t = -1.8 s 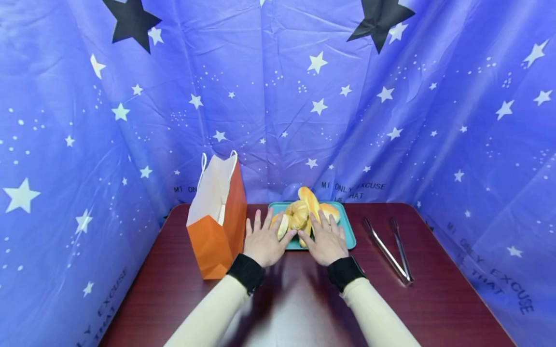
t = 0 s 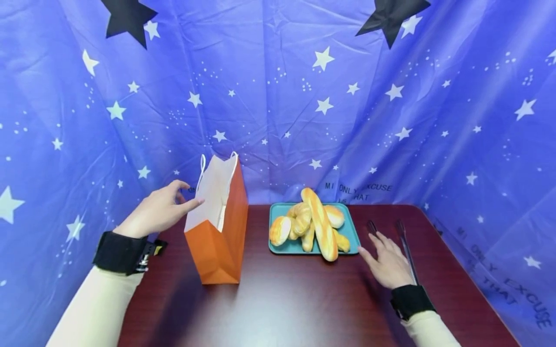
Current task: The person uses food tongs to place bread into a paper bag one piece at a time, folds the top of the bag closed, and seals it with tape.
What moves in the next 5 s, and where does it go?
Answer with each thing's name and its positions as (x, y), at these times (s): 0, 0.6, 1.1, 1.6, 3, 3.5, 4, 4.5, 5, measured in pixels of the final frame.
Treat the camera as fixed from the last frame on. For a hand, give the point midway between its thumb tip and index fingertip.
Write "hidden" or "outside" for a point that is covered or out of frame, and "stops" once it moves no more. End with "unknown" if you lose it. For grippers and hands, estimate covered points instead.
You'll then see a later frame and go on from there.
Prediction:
metal food tongs: (398, 243) (398, 243) (394, 245) (392, 243) (347, 231) (336, 232) (331, 232) (331, 231) (336, 230)
right hand: (369, 242) (394, 246) (408, 256) (407, 261) (359, 246) (348, 247) (343, 246) (343, 246) (349, 244)

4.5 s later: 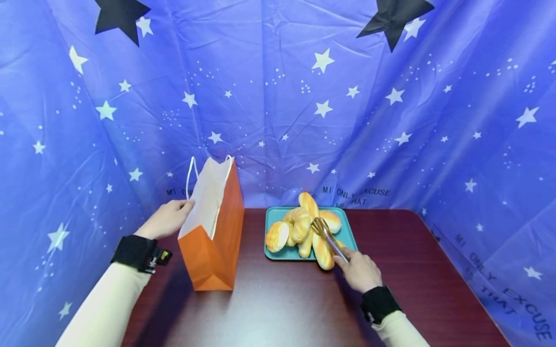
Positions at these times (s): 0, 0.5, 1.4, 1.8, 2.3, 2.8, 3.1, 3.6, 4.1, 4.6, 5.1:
metal food tongs: (330, 240) (336, 239) (336, 233) (331, 230) (306, 209) (282, 184) (269, 170) (234, 158) (218, 164) (220, 184) (225, 203)
long baguette: (317, 230) (322, 230) (321, 223) (314, 220) (288, 201) (266, 181) (255, 173) (221, 165) (207, 171) (210, 189) (214, 193)
right hand: (341, 253) (347, 251) (348, 247) (343, 244) (317, 230) (291, 204) (280, 194) (247, 182) (231, 188) (232, 205) (237, 218)

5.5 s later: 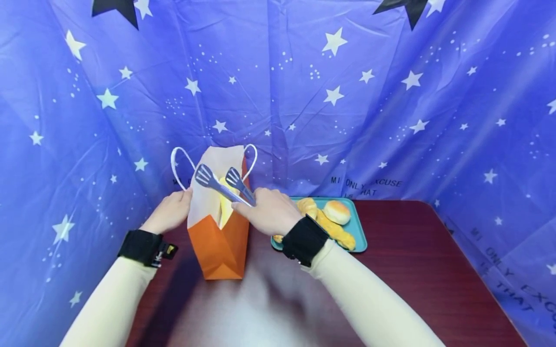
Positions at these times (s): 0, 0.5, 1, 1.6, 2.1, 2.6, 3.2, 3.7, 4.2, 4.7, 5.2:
metal food tongs: (230, 189) (234, 197) (234, 201) (278, 209) (310, 209) (346, 212) (357, 218) (350, 221) stops
right hand: (247, 210) (253, 218) (253, 223) (291, 221) (323, 219) (359, 219) (368, 228) (361, 229) stops

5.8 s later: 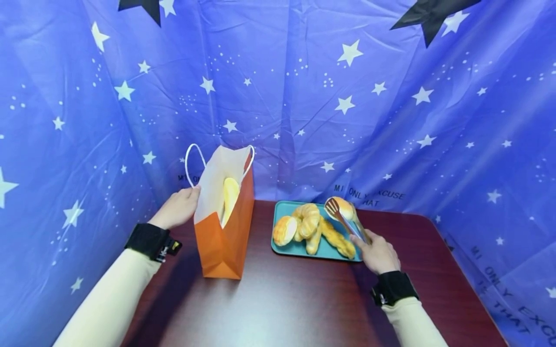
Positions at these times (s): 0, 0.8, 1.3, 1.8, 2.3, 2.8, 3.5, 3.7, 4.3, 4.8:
metal food tongs: (349, 223) (329, 205) (309, 202) (293, 200) (264, 203) (245, 202) (240, 197) stops
smooth round bun: (341, 209) (316, 190) (291, 183) (272, 182) (239, 184) (220, 186) (221, 182) (223, 182) hidden hidden
right hand: (361, 232) (342, 217) (325, 213) (307, 213) (280, 213) (258, 215) (253, 206) stops

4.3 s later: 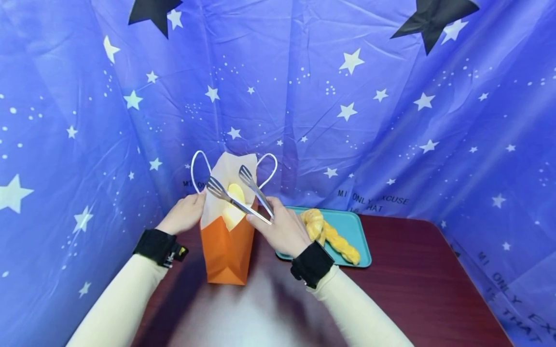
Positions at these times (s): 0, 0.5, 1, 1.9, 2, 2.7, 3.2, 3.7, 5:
metal food tongs: (245, 198) (245, 200) (247, 204) (295, 228) (304, 227) (329, 225) (323, 227) (317, 230) (325, 228)
right hand: (258, 209) (259, 211) (261, 215) (309, 238) (318, 236) (341, 233) (333, 239) (329, 238) (337, 236)

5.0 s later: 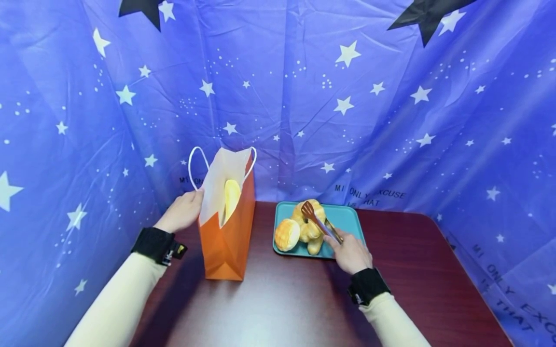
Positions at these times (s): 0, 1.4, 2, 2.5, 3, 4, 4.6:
metal food tongs: (322, 224) (331, 210) (330, 209) (331, 205) (321, 199) (291, 200) (261, 186)
ring-shaped twisted bread: (308, 219) (315, 206) (314, 204) (313, 202) (300, 195) (264, 197) (238, 181)
right hand: (334, 231) (343, 220) (341, 218) (343, 216) (333, 210) (307, 211) (275, 195)

